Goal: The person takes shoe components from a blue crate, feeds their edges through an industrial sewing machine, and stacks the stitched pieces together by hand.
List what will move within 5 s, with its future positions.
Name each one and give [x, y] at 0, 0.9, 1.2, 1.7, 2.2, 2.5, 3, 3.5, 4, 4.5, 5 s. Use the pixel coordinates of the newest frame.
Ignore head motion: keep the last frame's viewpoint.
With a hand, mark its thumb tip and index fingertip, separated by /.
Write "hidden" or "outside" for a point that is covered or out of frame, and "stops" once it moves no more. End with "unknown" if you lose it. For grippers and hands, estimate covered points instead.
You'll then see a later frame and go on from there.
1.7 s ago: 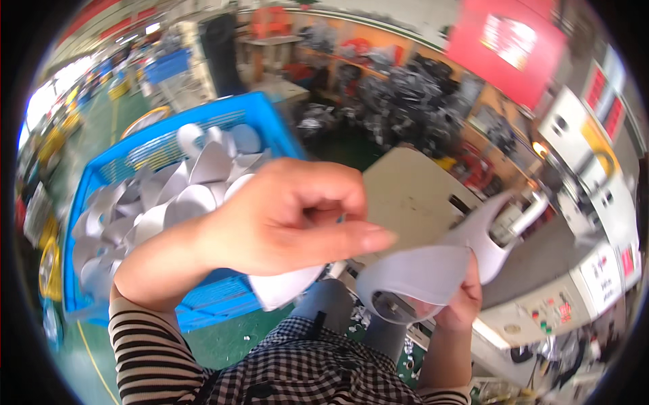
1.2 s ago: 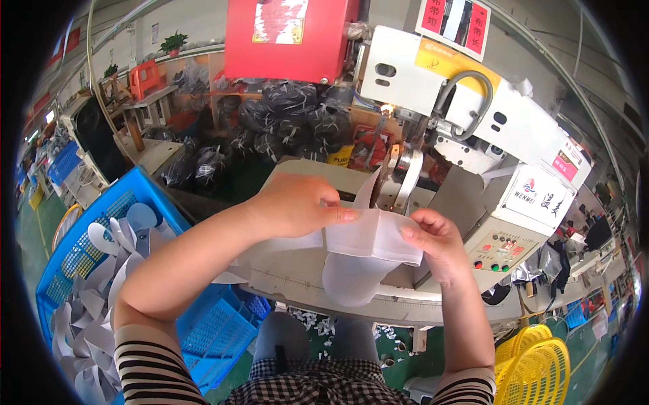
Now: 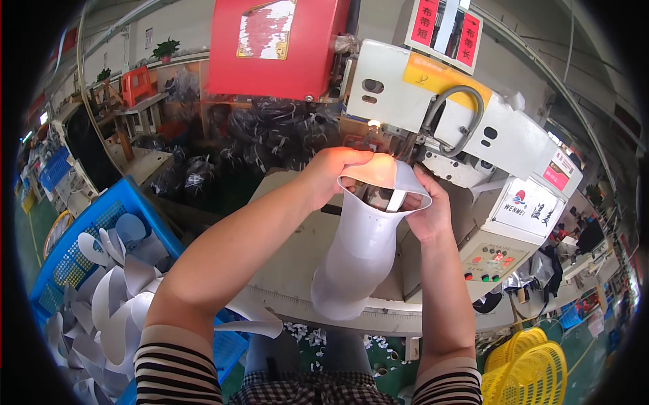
white shoe upper: [373, 208] [375, 213] [378, 216] [349, 242] [349, 242] [349, 242] hidden hidden hidden hidden hidden
white shoe upper: [251, 322] [251, 322] [251, 322] [251, 322] [221, 340] [350, 316] [382, 222] [380, 202] [376, 211] [380, 216] [377, 225]
white shoe upper: hidden hidden hidden hidden [187, 282] [153, 244] stops
left hand: [367, 153]/[373, 164] [365, 162]/[364, 183] [357, 162]/[364, 179] [317, 224]/[302, 220] [192, 252]/[196, 252] [240, 246]/[241, 232] [376, 183]/[376, 181] [372, 161]/[374, 167] [366, 159]/[363, 186] [366, 160]/[364, 183] [356, 161]/[357, 176]
right hand: [431, 180]/[412, 172] [412, 195]/[405, 191] [417, 191]/[406, 192] [393, 250]/[401, 250] [285, 375]/[277, 376] [353, 343]/[342, 318] [427, 196]/[423, 195] [422, 180]/[415, 179] [418, 186]/[411, 195] [414, 194]/[409, 198] [413, 188]/[403, 187]

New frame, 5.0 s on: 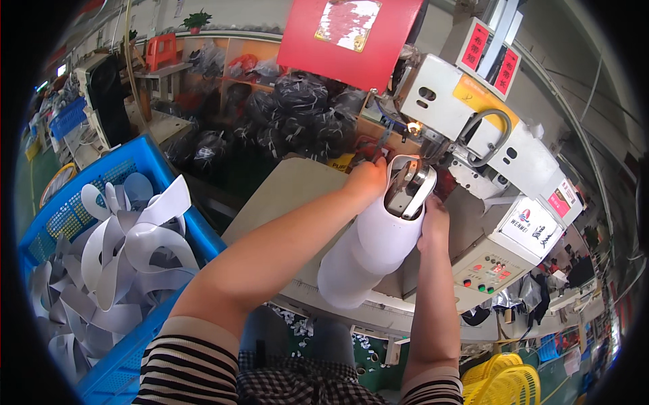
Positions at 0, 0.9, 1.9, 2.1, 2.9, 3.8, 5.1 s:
white shoe upper: [167, 205] [167, 205] [167, 205] [167, 205] [179, 229] [175, 216] [198, 312]
white shoe upper: hidden hidden [121, 265] [121, 265] [127, 297] [129, 297] [109, 326]
left hand: [383, 158]/[379, 172] [389, 161]/[377, 166] [314, 296]/[309, 273] [209, 325]/[207, 303] [144, 254]/[151, 241] [139, 232]/[138, 220] [80, 262]/[91, 267]
right hand: [429, 192]/[420, 190] [423, 190]/[422, 186] [325, 299]/[333, 291] [226, 286]/[223, 281] [147, 265]/[158, 263] [151, 238]/[157, 243] [221, 320]/[209, 303]

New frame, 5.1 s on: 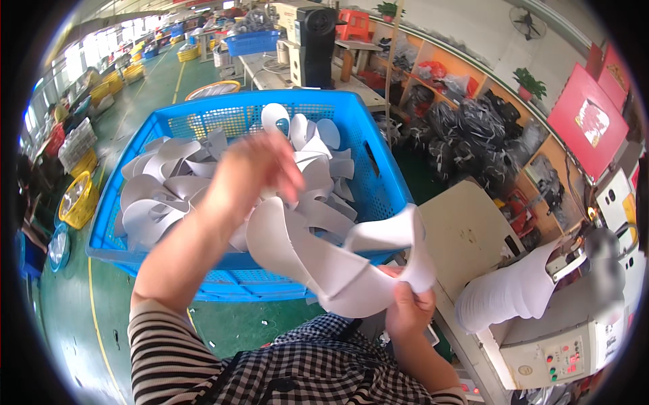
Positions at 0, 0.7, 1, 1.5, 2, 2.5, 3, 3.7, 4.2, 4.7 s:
white shoe upper: [380, 268] [359, 284] [429, 342] [513, 319] [553, 263] [547, 262] [537, 268] [530, 277] [527, 280] [518, 293]
white shoe upper: [279, 235] [313, 230] [310, 84] hidden hidden hidden hidden hidden hidden hidden
left hand: [287, 162]/[300, 174] [300, 206]/[298, 198] [347, 37]/[346, 37] [536, 301]/[530, 292] [568, 229]/[564, 228] [568, 221]/[568, 230] [561, 221]/[555, 237] [554, 224]/[550, 236] [553, 218]/[547, 232] [536, 249]/[533, 249]
right hand: [392, 285]/[390, 266] [419, 338]/[393, 333] [437, 352]/[426, 328] [515, 335]/[518, 318] [577, 264]/[573, 258] [578, 261]/[571, 250] [568, 276]/[562, 271] [563, 276]/[559, 272] [566, 264]/[557, 260] [538, 297]/[532, 295]

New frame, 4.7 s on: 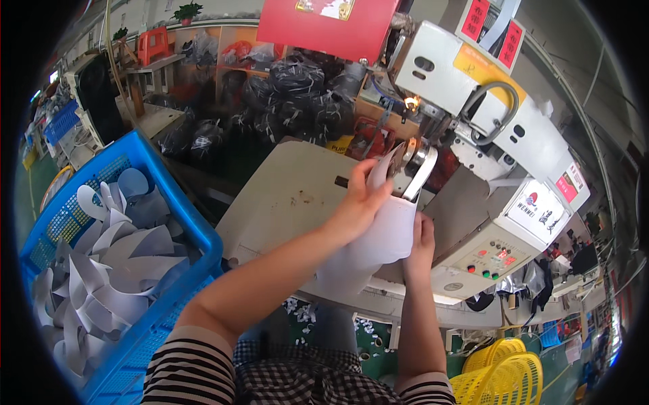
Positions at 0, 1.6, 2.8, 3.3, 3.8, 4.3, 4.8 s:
white shoe upper: [390, 225] [386, 204] [374, 229] hidden hidden hidden hidden
stack of white shoe uppers: hidden [378, 217] [371, 239] [380, 223] [378, 227] [382, 230] [374, 234]
left hand: [376, 177]/[377, 175] [399, 186]/[392, 151] [349, 195]/[346, 181] [367, 188]/[372, 177] [361, 199]/[364, 177] [396, 155]/[403, 142] [360, 238]/[349, 221]
right hand: [416, 218]/[410, 217] [473, 278]/[456, 294] [424, 224]/[406, 213] [423, 210]/[403, 188] [423, 209]/[414, 178] [440, 183]/[417, 156] [411, 245]/[409, 231]

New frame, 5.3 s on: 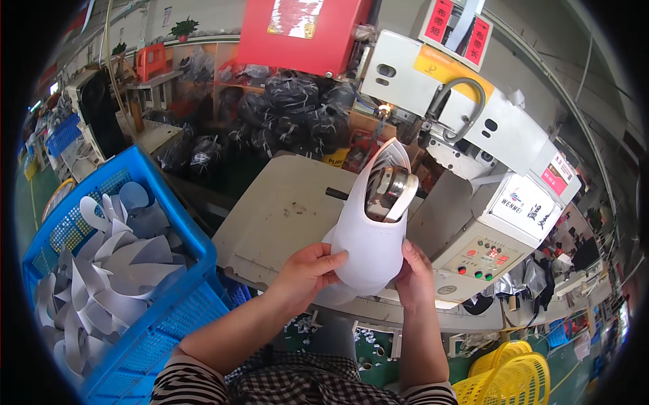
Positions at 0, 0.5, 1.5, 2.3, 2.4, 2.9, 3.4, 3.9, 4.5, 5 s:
stack of white shoe uppers: [369, 235] [373, 234] [370, 233] [371, 235] [367, 237] [389, 218] [399, 221] [270, 199] [266, 238] [266, 238]
stack of white shoe uppers: hidden hidden hidden hidden hidden hidden [339, 253] [339, 253] [339, 253] [362, 252]
left hand: [342, 250]/[351, 254] [358, 270]/[360, 260] [340, 218]/[356, 222] [354, 243]/[363, 236] [352, 250]/[360, 240] [360, 220]/[377, 222] [385, 249]/[392, 240] [267, 247]/[261, 211] [305, 262]/[304, 241] [319, 252]/[328, 255]
right hand: [410, 244]/[391, 242] [416, 248]/[388, 241] [413, 229]/[395, 217] [406, 240]/[395, 220] [403, 244]/[392, 222] [431, 209]/[411, 187] [441, 195]/[416, 167] [391, 264]/[378, 231] [398, 266]/[388, 263] [394, 250]/[379, 247]

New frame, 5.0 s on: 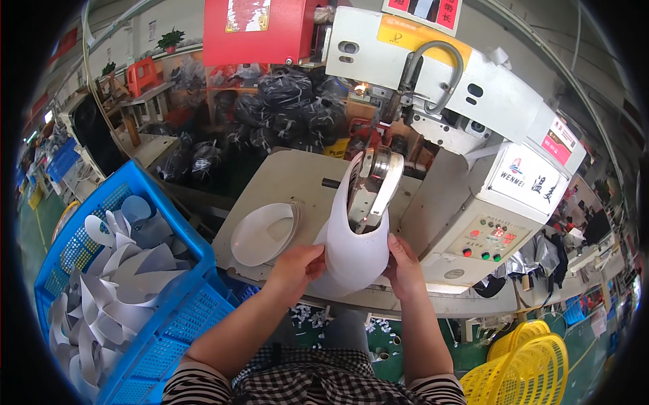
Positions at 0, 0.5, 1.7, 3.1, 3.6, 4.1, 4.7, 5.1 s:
stack of white shoe uppers: [355, 241] [368, 235] [405, 206] [258, 236] stops
stack of white shoe uppers: [330, 283] [330, 283] [330, 283] [343, 256] [341, 255] [340, 257] [362, 246] [359, 246]
left hand: [317, 245]/[328, 246] [326, 237]/[339, 240] [393, 251]/[413, 228] [317, 242]/[313, 240] [312, 235]/[315, 246] [308, 240]/[319, 243] [330, 243]/[347, 243] [332, 247]/[350, 236]
right hand: [395, 236]/[380, 234] [406, 215]/[385, 206] [454, 151]/[410, 141] [387, 239]/[371, 243] [384, 231]/[366, 236] [382, 239]/[364, 237] [404, 222]/[376, 215] [394, 236]/[381, 211]

